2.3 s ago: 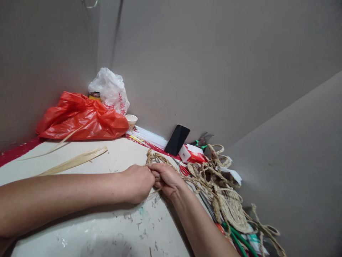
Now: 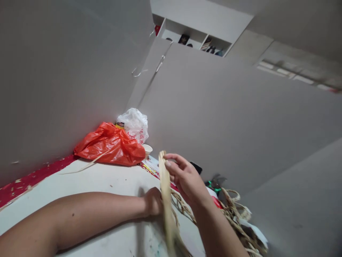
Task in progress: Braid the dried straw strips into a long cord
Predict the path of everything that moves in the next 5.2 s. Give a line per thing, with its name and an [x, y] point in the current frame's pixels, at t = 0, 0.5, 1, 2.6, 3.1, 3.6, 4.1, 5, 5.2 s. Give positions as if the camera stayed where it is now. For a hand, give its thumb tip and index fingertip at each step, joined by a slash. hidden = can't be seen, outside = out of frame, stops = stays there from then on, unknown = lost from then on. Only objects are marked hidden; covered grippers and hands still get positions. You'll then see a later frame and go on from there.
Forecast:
braided straw cord: [170, 195] [172, 194] [170, 194] [174, 193] [173, 194] [178, 213] [184, 239] [170, 191] [170, 191]
bunch of dried straw strips: [167, 200] [175, 252] [166, 252] [176, 249] outside [207, 232] [109, 178] stops
single dried straw strip: hidden hidden hidden hidden hidden hidden [184, 235] [196, 244] [195, 248]
right hand: [165, 161]/[164, 158] [170, 225]/[177, 231] [168, 209]/[171, 220] [192, 203]/[191, 210] [242, 231]/[253, 249] [189, 199]/[187, 208] [168, 181]/[162, 186] [178, 200]/[179, 208] [176, 203]/[176, 212]

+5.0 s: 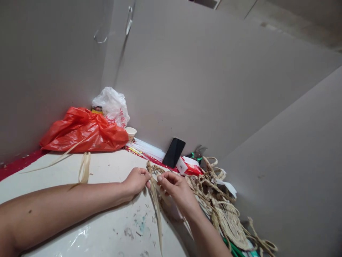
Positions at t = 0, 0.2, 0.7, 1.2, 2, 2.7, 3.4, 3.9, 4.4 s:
single dried straw strip: [174, 211] [173, 214] [156, 214] [140, 208] [135, 219] [120, 205] [119, 205] [117, 202] hidden
right hand: [157, 176]/[159, 183] [155, 180]/[156, 187] [150, 182]/[152, 190] [149, 181]/[150, 187] [146, 181]/[149, 188] [169, 172]/[172, 174] [154, 177]/[158, 181] [155, 178]/[159, 183] [155, 177]/[157, 184]

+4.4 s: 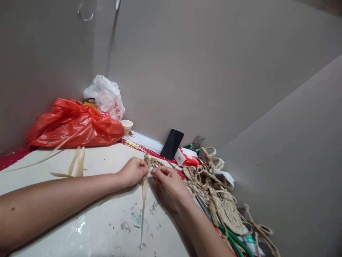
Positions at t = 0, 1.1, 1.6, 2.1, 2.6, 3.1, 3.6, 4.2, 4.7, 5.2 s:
left hand: [149, 170]/[147, 176] [151, 170]/[150, 171] [150, 173]/[149, 171] [146, 173]/[147, 173] [146, 177]/[147, 180] [147, 167]/[146, 172] [149, 177]/[146, 183] [151, 178]/[146, 183] [151, 179]/[148, 182] [154, 175]/[145, 174]
right hand: [152, 170]/[154, 177] [162, 162]/[161, 171] [148, 170]/[149, 179] [149, 174]/[149, 178] [147, 174]/[153, 180] [149, 174]/[150, 178] [147, 178]/[151, 187] [153, 180]/[156, 190] [144, 192]/[145, 204] [149, 169]/[150, 180]

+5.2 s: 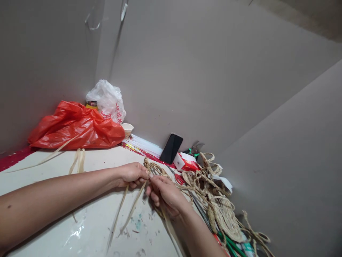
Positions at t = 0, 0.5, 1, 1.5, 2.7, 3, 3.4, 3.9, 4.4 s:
left hand: [154, 179]/[145, 178] [145, 183]/[143, 186] [149, 195]/[151, 197] [148, 178]/[146, 185] [154, 183]/[144, 186] [151, 187]/[145, 187] [153, 188]/[143, 185] [151, 184]/[141, 182] [140, 180]/[136, 184]
right hand: [149, 173]/[150, 184] [147, 180]/[151, 187] [146, 182]/[154, 190] [148, 179]/[148, 186] [146, 189]/[146, 199] [143, 213]/[149, 230] [162, 169]/[164, 178] [143, 175]/[146, 188] [143, 178]/[145, 186]

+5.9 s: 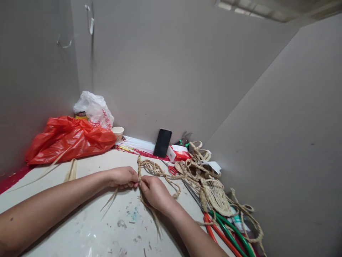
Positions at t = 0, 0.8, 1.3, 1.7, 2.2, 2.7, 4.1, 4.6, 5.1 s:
braided straw cord: [143, 168] [141, 168] [141, 166] [141, 167] [141, 167] [144, 166] [141, 177] [141, 174] [141, 171]
bunch of dried straw strips: [72, 171] [72, 171] [72, 171] [72, 171] [72, 171] [72, 171] [72, 171] [62, 184] [124, 182]
left hand: [143, 182]/[136, 187] [145, 181]/[137, 184] [143, 180]/[138, 183] [135, 185]/[133, 188] [131, 197]/[136, 195] [143, 180]/[142, 187] [146, 176]/[145, 182] unknown
right hand: [140, 183]/[139, 189] [136, 192]/[142, 206] [137, 175]/[140, 186] [138, 181]/[142, 188] [137, 181]/[146, 189] [139, 179]/[144, 185] [126, 166]/[125, 166] [66, 170]/[68, 171] [133, 175]/[134, 171]

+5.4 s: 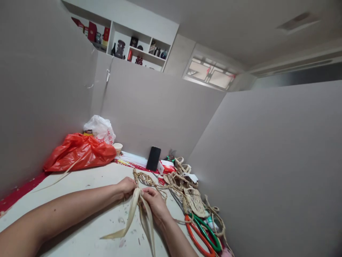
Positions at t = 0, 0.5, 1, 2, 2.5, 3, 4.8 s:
bunch of dried straw strips: [136, 203] [132, 214] [134, 226] [136, 226] [145, 197] [62, 175] [62, 175]
single dried straw strip: hidden hidden hidden hidden hidden [146, 210] [153, 215]
right hand: [141, 191]/[141, 193] [138, 194]/[137, 197] [138, 195]/[137, 199] [160, 187]/[161, 188] [139, 166]/[144, 173] [134, 172]/[134, 178] [143, 184]/[144, 184]

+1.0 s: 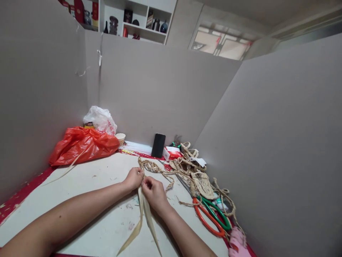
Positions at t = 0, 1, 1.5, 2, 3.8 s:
bunch of dried straw strips: [141, 211] [143, 210] [149, 185] [67, 170] [67, 170]
single dried straw strip: hidden hidden hidden [150, 197] [159, 201]
right hand: [143, 182]/[143, 187] [164, 174]/[166, 175] [140, 155]/[146, 161] [136, 161]/[137, 167] [147, 172]/[149, 172]

